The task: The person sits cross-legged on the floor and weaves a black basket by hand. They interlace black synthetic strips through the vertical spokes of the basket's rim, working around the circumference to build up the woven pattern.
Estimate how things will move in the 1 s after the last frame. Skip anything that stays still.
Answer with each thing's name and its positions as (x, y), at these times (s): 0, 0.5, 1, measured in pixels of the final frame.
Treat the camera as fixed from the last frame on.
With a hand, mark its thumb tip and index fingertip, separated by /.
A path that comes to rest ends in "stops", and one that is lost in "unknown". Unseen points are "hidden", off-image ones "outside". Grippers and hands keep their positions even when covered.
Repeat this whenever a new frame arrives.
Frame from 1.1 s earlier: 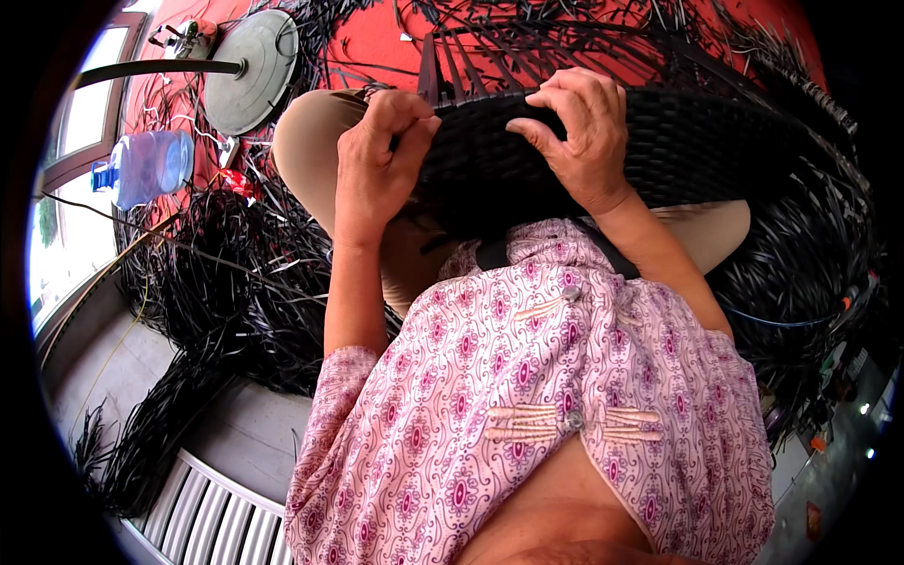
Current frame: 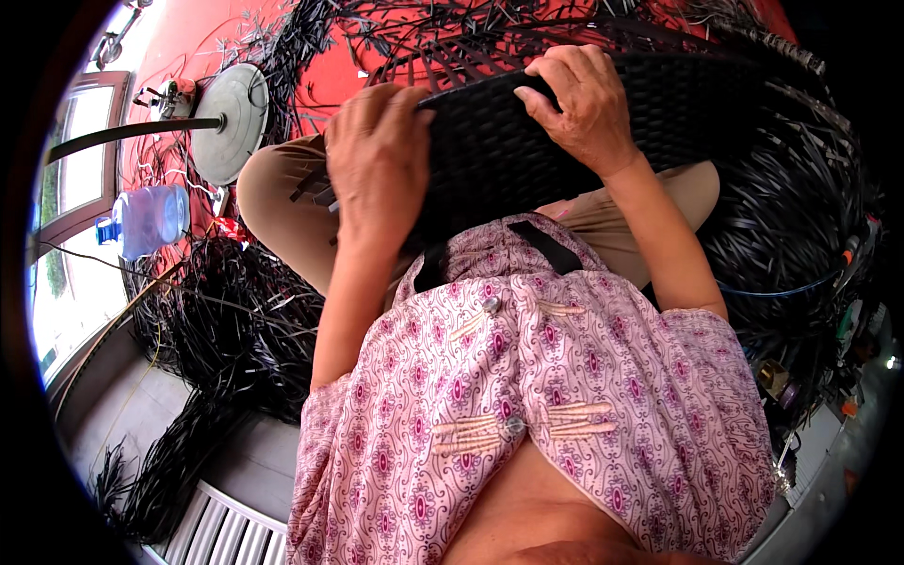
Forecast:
black woven basket: (544, 130) (583, 113) (570, 117)
left hand: (424, 115)/(419, 94) (477, 115)/(468, 98) (465, 97)/(456, 87)
right hand: (524, 91)/(536, 75) (529, 92)/(545, 88) (574, 60)/(586, 57)

